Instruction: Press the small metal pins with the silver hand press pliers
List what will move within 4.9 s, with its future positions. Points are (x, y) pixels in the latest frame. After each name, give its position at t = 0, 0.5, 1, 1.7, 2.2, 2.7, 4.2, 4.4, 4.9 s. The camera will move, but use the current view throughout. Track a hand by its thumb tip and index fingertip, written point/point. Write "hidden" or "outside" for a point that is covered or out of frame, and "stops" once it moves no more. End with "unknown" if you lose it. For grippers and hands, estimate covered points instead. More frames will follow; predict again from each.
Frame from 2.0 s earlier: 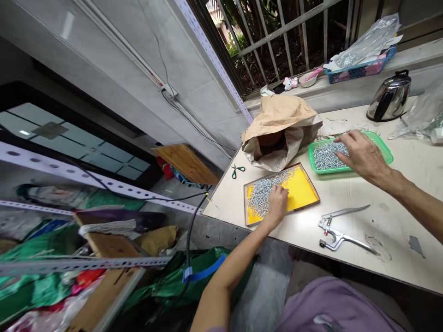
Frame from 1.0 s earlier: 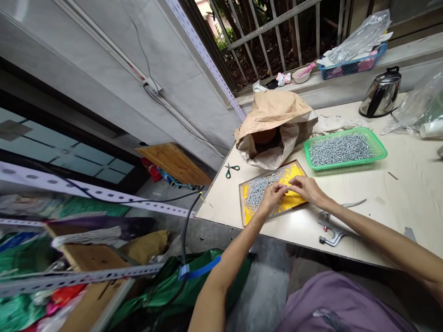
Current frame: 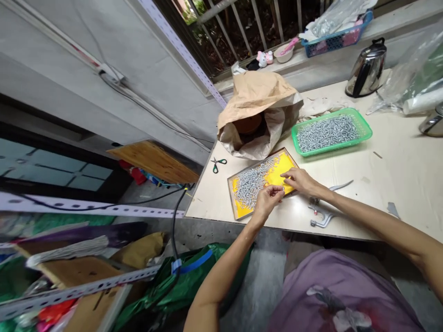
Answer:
silver hand press pliers: (324, 209) (327, 207) (330, 208) (328, 211) (339, 209) (348, 212) (322, 200) (322, 200) (323, 210)
small metal pin: (283, 189) (313, 213) (315, 216) (313, 218) hidden hidden hidden hidden hidden
left hand: (286, 191)/(284, 190) (317, 213)/(311, 218) (321, 218)/(310, 223) (318, 221)/(311, 224) (335, 219)/(335, 206) (340, 218)/(339, 214) (298, 213)/(302, 212) (279, 186)/(279, 187) (304, 206)/(301, 208)
right hand: (285, 179)/(280, 179) (344, 218)/(337, 217) (353, 219)/(345, 225) (338, 221)/(335, 193) (344, 219)/(345, 205) (353, 218)/(350, 214) (303, 216)/(307, 221) (301, 189)/(301, 194) (334, 210)/(333, 211)

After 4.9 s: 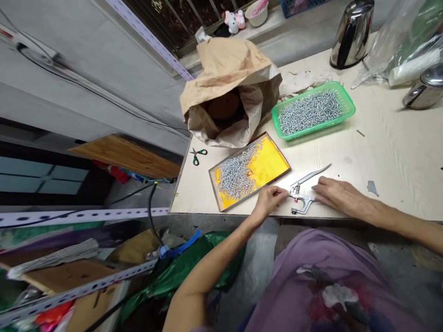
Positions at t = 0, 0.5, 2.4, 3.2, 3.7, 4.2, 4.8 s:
silver hand press pliers: (306, 195) (306, 195) hidden hidden hidden (304, 184) (309, 182)
small metal pin: (291, 196) (296, 204) hidden hidden hidden hidden hidden
left hand: (287, 192)/(286, 194) (299, 204)/(293, 210) unknown
right hand: (316, 193)/(316, 195) (322, 201)/(323, 206) unknown

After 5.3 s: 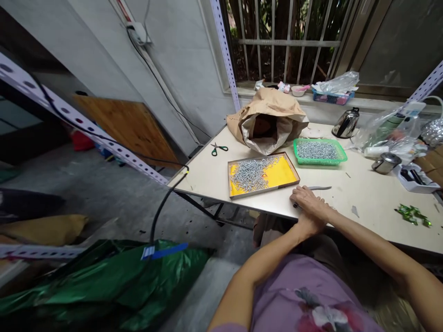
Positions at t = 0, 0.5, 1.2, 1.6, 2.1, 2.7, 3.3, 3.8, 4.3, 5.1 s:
silver hand press pliers: (310, 195) (311, 194) (311, 201) (314, 200) (312, 194) (311, 196) (311, 197) (311, 198) (310, 201) (321, 200)
small metal pin: hidden hidden hidden hidden hidden (294, 191) (297, 205) (297, 212) (298, 211) hidden
left hand: (325, 215)/(327, 203) (324, 214)/(328, 203) (326, 216)/(327, 207) (288, 181)/(289, 183) (270, 167)/(271, 170) (292, 187)/(290, 190) (299, 205)/(293, 210) (300, 213)/(294, 216) (302, 213)/(297, 216) (315, 211)/(318, 196)
right hand: (293, 199)/(291, 194) (283, 197)/(282, 191) (354, 151)/(347, 143) (340, 210)/(332, 211) (327, 205)/(321, 210) (320, 210)/(315, 207) (322, 208)/(318, 213) (320, 209)/(316, 209) (315, 212)/(312, 188) (322, 213)/(320, 198)

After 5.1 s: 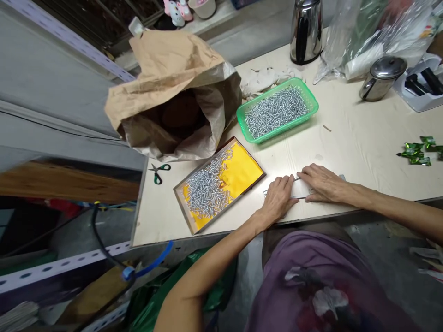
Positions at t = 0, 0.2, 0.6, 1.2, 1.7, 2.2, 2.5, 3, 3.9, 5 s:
silver hand press pliers: (296, 188) (299, 189) (298, 185) (281, 195) (277, 198) (277, 198) (283, 193) (284, 192) (285, 193) (299, 187)
small metal pin: hidden hidden hidden hidden hidden hidden (264, 194) (275, 204) (276, 206) hidden
left hand: (297, 197)/(295, 177) (299, 194)/(297, 186) (300, 188)/(298, 182) (321, 211)/(321, 197) (226, 174)/(229, 175) (218, 165)/(224, 167) (261, 189)/(260, 194) (279, 203)/(274, 208) (280, 205)/(276, 211) (303, 194)/(299, 184)
right hand: (305, 197)/(298, 178) (304, 189)/(303, 184) (304, 186)/(302, 179) (283, 179)/(284, 185) (256, 170)/(254, 175) (285, 175)/(282, 176) (301, 196)/(298, 199) (309, 197)/(301, 201) (301, 197)/(289, 170) (305, 193)/(303, 185)

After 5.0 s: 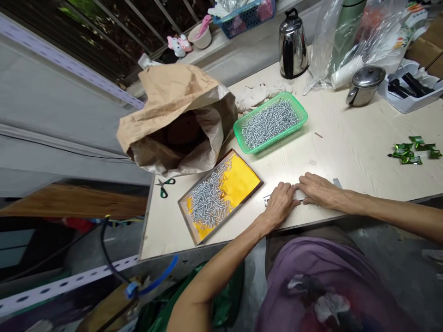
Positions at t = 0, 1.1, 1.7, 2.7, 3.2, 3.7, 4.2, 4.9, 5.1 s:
silver hand press pliers: (295, 194) (278, 193) (273, 186) (280, 194) (280, 194) (280, 193) (281, 193) (292, 188) (291, 184)
left hand: (300, 200)/(296, 190) (313, 207)/(307, 191) (222, 191)/(226, 191) (270, 201)/(267, 202) (278, 204)/(270, 212) (279, 205)/(270, 214) (272, 206)/(270, 213) (293, 195)/(291, 185) (292, 189)/(289, 191)
right hand: (302, 199)/(299, 191) (287, 165)/(288, 171) (260, 198)/(261, 208) (297, 199)/(291, 198) (301, 199)/(291, 199) (296, 198)/(280, 172) (294, 194)/(291, 182) (299, 191)/(295, 185) (297, 183)/(296, 189)

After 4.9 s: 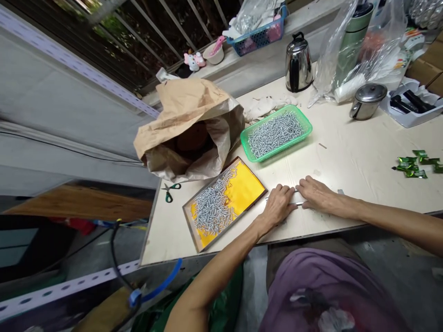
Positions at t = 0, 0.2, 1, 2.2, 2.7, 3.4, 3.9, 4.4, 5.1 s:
silver hand press pliers: (296, 197) (296, 194) (278, 201) (276, 206) (283, 202) (281, 206) (281, 207) (283, 211) (286, 210)
small metal pin: hidden hidden hidden (224, 188) (273, 212) (275, 219) (275, 220) (277, 227) hidden
left hand: (296, 204)/(295, 194) (296, 198)/(293, 200) (315, 221)/(311, 205) (226, 189)/(230, 190) (275, 213)/(273, 216) (278, 222)/(271, 227) (282, 223)/(272, 228) (284, 228)/(274, 235) (283, 222)/(279, 221)
right hand: (303, 201)/(299, 194) (301, 192)/(300, 198) (284, 183)/(283, 187) (288, 194)/(288, 196) (307, 210)/(300, 210) (308, 209)/(302, 216) (308, 208)/(300, 214) (298, 212)/(286, 191) (299, 213)/(295, 197)

